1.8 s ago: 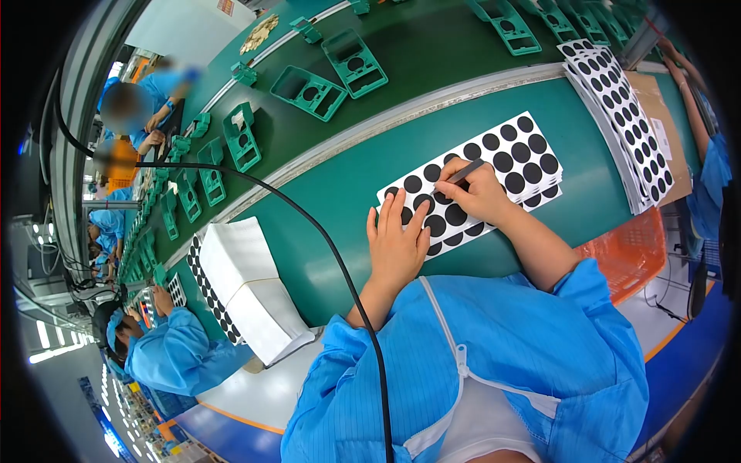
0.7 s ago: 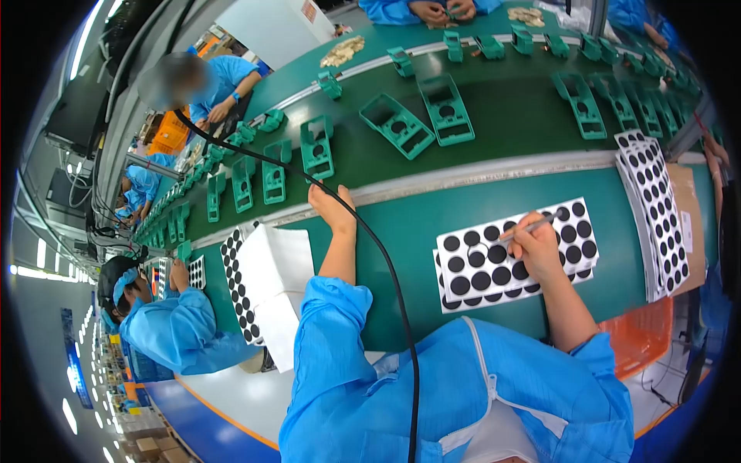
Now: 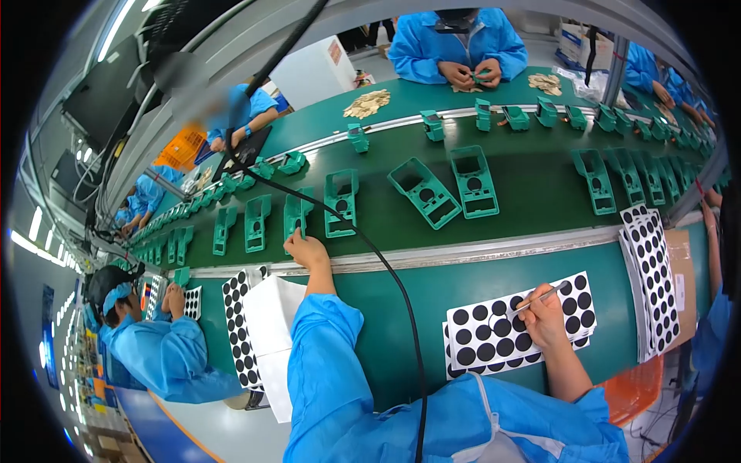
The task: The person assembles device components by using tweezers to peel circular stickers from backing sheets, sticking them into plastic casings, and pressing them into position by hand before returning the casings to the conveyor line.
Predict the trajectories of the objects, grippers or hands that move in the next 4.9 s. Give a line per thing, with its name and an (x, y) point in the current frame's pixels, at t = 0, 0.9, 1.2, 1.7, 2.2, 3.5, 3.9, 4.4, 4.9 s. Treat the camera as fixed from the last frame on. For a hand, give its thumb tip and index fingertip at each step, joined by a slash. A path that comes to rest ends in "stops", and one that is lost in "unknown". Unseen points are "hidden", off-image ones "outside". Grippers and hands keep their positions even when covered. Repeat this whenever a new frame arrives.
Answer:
metal tweezers: (538, 299) (536, 302) (545, 312) (530, 333) (530, 334) (528, 337) (526, 339) stops
green plastic casing: (298, 215) (478, 328) stops
black ring sticker: (500, 319) (498, 309) (492, 317) (480, 334) stops
left hand: (304, 238)/(296, 230) (484, 377)/(495, 367) (473, 370)/(478, 352) (470, 358)/(466, 333) (469, 359)/(467, 334) (469, 358)/(475, 341) (469, 358)/(479, 343) stops
right hand: (532, 299)/(535, 296) (539, 297)/(539, 296) (533, 311)/(535, 310) (516, 333)/(518, 331) (514, 334)/(516, 332) (511, 337)/(510, 336) stops

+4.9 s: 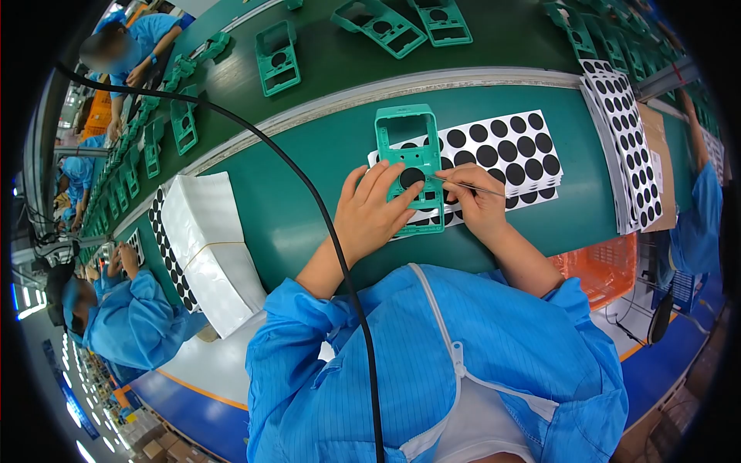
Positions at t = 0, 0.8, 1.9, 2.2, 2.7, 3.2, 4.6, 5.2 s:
metal tweezers: (470, 185) (468, 187) (460, 210) (459, 207) (456, 210) (500, 179) (496, 155) (491, 157)
green plastic casing: (410, 170) (410, 170) (410, 169) (410, 169) (411, 169) (360, 45) (396, 24) (396, 24)
black ring sticker: (412, 178) (411, 178) (411, 179) (413, 178) (413, 178) (360, 45) (396, 25) (396, 25)
left hand: (407, 211)/(420, 187) (408, 211)/(420, 186) (393, 199)/(382, 164) (392, 200)/(379, 161) (391, 201)/(380, 161) (341, 68)/(325, 54) (445, 206)/(441, 171) (448, 203)/(443, 169)
right hand: (448, 183)/(447, 181) (446, 184)/(446, 183) (434, 205)/(431, 198) (430, 204)/(427, 196) (428, 205)/(424, 195) (475, 174)/(481, 165) (469, 156)/(470, 157) (470, 158)/(468, 158)

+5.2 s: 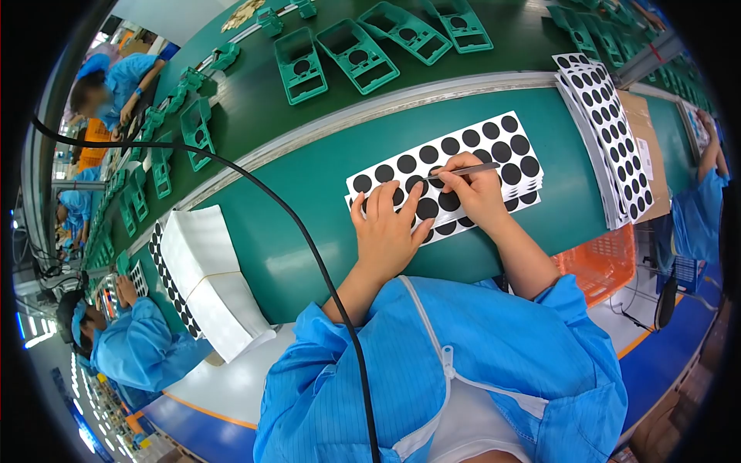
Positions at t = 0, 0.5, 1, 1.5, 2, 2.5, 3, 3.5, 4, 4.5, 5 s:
metal tweezers: (465, 170) (484, 162) (478, 163) (468, 165) (437, 141) (441, 143) (433, 145) (448, 139) (461, 141) (422, 171) (413, 174)
green plastic casing: (162, 164) (162, 164) (162, 164) (162, 164) (162, 164) (162, 164) (152, 170) (266, 170) (347, 198) (341, 195) (339, 193)
black ring sticker: (417, 185) (421, 185) (416, 183) (416, 182) (380, 154) (381, 154) (377, 155) (387, 143) (395, 150) (363, 195) (354, 195)
left hand: (428, 220)/(420, 188) (422, 223)/(391, 184) (359, 209)/(353, 196) (371, 212)/(370, 203) (312, 193)/(297, 178) (192, 171)/(175, 178) (179, 166)/(174, 169) (343, 208)/(311, 181) (380, 247)/(368, 223) (365, 222)/(331, 192) (367, 223)/(329, 191)
right hand: (444, 174)/(443, 174) (469, 165)/(471, 163) (460, 166)/(461, 165) (459, 168)/(461, 165) (424, 143)/(428, 139) (421, 145)/(425, 142) (416, 145)/(420, 141) (432, 134)/(436, 132) (448, 137)/(447, 135) (401, 176)/(404, 171) (389, 179)/(390, 176)

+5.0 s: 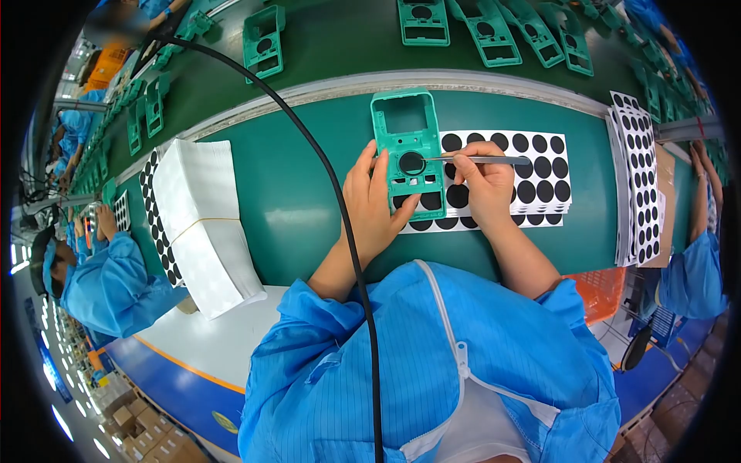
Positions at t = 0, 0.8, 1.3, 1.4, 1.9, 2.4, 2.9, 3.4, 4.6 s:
metal tweezers: (483, 160) (481, 159) (477, 163) (477, 164) (474, 169) (472, 172) (473, 184) (481, 191) hidden
left hand: (413, 197)/(385, 151) (413, 196)/(388, 152) (411, 197)/(406, 174) (411, 197)/(407, 174) (414, 196)/(416, 171) (412, 197)/(420, 170) stops
right hand: (457, 157)/(457, 155) (451, 157)/(453, 156) (449, 160)/(449, 158) (448, 161)/(448, 158) (446, 165)/(446, 162) (444, 168)/(445, 162) (445, 177)/(447, 168) (451, 182)/(454, 176) unknown

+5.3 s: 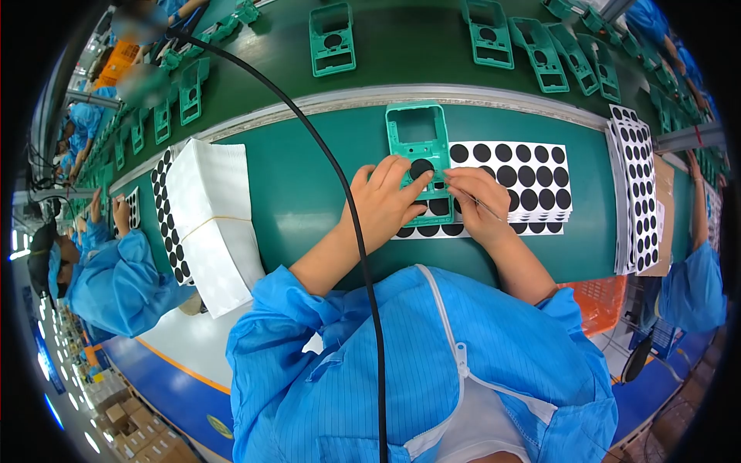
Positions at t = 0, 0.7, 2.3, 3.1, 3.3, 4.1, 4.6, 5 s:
metal tweezers: (476, 200) (501, 186) hidden (448, 155) (446, 164) hidden hidden (445, 218)
green plastic casing: (419, 164) (421, 159) hidden (452, 24) stops
black ring sticker: (421, 170) (422, 162) hidden (453, 26) stops
left hand: (419, 210)/(430, 175) (399, 168)/(387, 131) unknown
right hand: (450, 186)/(453, 182) (480, 175)/(482, 167) unknown

